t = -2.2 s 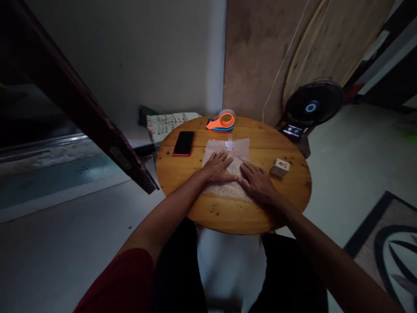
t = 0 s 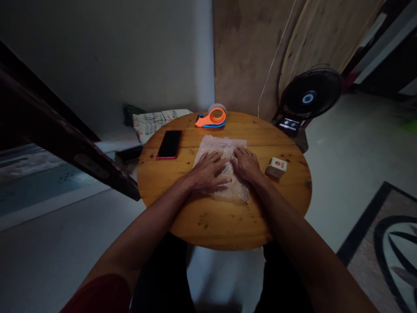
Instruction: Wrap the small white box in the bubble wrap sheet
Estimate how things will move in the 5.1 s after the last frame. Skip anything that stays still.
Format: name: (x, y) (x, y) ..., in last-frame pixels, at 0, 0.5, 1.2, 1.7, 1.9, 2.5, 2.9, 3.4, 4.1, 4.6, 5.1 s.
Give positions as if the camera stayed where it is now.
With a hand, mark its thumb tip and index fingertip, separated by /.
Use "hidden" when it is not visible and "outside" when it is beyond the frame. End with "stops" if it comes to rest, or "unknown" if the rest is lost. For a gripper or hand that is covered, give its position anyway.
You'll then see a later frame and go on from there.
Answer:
small white box: (277, 167) (277, 167) (256, 179) (232, 193) (219, 168) (226, 165) (220, 163) (219, 164) (221, 163) (224, 166) (225, 167)
bubble wrap sheet: (223, 169) (221, 167) (221, 172) (214, 170) (215, 174) (219, 173) (218, 173) (216, 174) (220, 172) (222, 173) (224, 173)
left hand: (230, 184)/(230, 161) (226, 172)/(223, 162) (229, 183)/(223, 165) (227, 179)/(223, 156) (224, 179)/(223, 156) (211, 163)/(215, 148) (211, 162)/(215, 147) (210, 163)/(218, 150) (215, 170)/(222, 155) (218, 172)/(225, 165) (219, 174)/(228, 163)
right hand: (232, 157)/(233, 151) (233, 157)/(233, 152) (255, 162)/(256, 149) (236, 201)/(225, 181) (216, 180)/(204, 168) (226, 171)/(224, 157) (221, 171)/(219, 159) (224, 173)/(218, 155) (233, 163)/(227, 150) (236, 162)/(228, 156) (237, 160)/(229, 157)

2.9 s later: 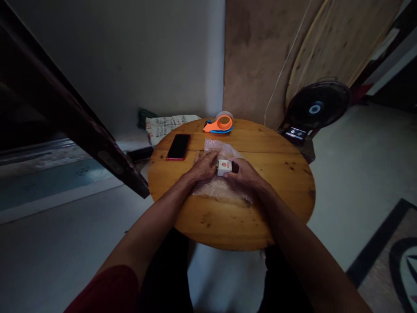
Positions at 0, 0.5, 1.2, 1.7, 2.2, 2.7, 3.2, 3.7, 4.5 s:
left hand: (217, 166)/(221, 152) (216, 166)/(224, 155) (220, 173)/(227, 160) (223, 175)/(230, 169) (224, 177)/(232, 168) (224, 176)/(231, 167) (224, 176)/(232, 167) (224, 176)/(233, 168) (218, 176)/(231, 154)
right hand: (225, 175)/(224, 163) (228, 176)/(224, 160) (237, 168)/(233, 155) (240, 167)/(233, 161) (241, 165)/(234, 162) (239, 166)/(233, 165) (240, 166)/(233, 165) (239, 166)/(233, 166) (233, 176)/(229, 164)

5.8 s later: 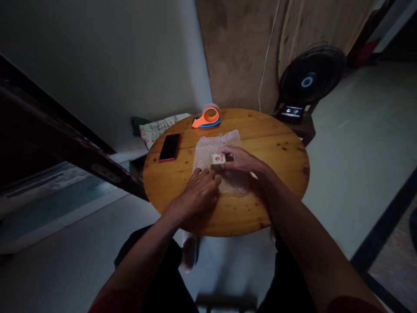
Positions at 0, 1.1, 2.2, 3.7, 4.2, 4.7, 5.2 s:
bubble wrap sheet: (220, 165) (219, 155) (221, 158) (218, 159) stops
left hand: (214, 191)/(216, 189) (213, 171)/(216, 172) (216, 166)/(215, 166) (215, 164)/(217, 160) (215, 163)/(216, 163) stops
right hand: (220, 167)/(217, 159) (219, 163)/(218, 161) (222, 165)/(223, 162) (224, 159)/(227, 160) (223, 160)/(227, 160) (221, 157)/(224, 158) (219, 163)/(219, 163)

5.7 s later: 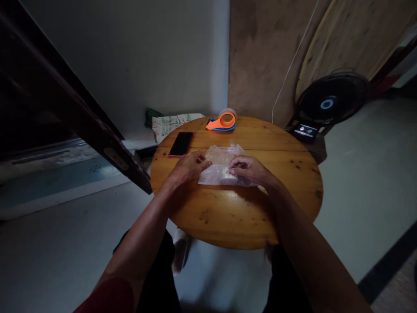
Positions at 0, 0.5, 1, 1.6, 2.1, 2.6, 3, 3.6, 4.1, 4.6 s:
left hand: (212, 163)/(207, 164) (210, 172)/(207, 167) (212, 172)/(203, 175) (217, 168)/(204, 153) (223, 168)/(216, 171) (221, 167)/(220, 166) (225, 166)/(223, 166) (226, 168)/(219, 172) (225, 168)/(217, 171) (220, 171)/(217, 173)

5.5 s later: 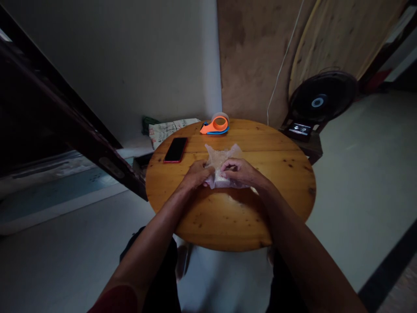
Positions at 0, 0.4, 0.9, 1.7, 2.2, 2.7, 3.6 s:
left hand: (214, 171)/(215, 172) (214, 168)/(212, 170) (210, 170)/(209, 174) (214, 166)/(214, 170) (211, 175)/(216, 172) (218, 175)/(221, 176) (219, 177)/(223, 178)
right hand: (222, 175)/(223, 174) (222, 175)/(222, 173) (222, 174)/(213, 174) (221, 175)/(212, 170) (220, 175)/(216, 162) (220, 174)/(216, 162) (231, 165)/(226, 165)

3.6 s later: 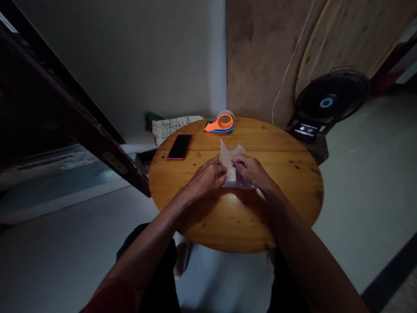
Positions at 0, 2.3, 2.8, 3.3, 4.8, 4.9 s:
bubble wrap sheet: (231, 167) (228, 164) (226, 165) (225, 166) stops
right hand: (237, 164)/(230, 164) (235, 168)/(240, 163) (232, 167)/(234, 165) (229, 170)/(230, 172) unknown

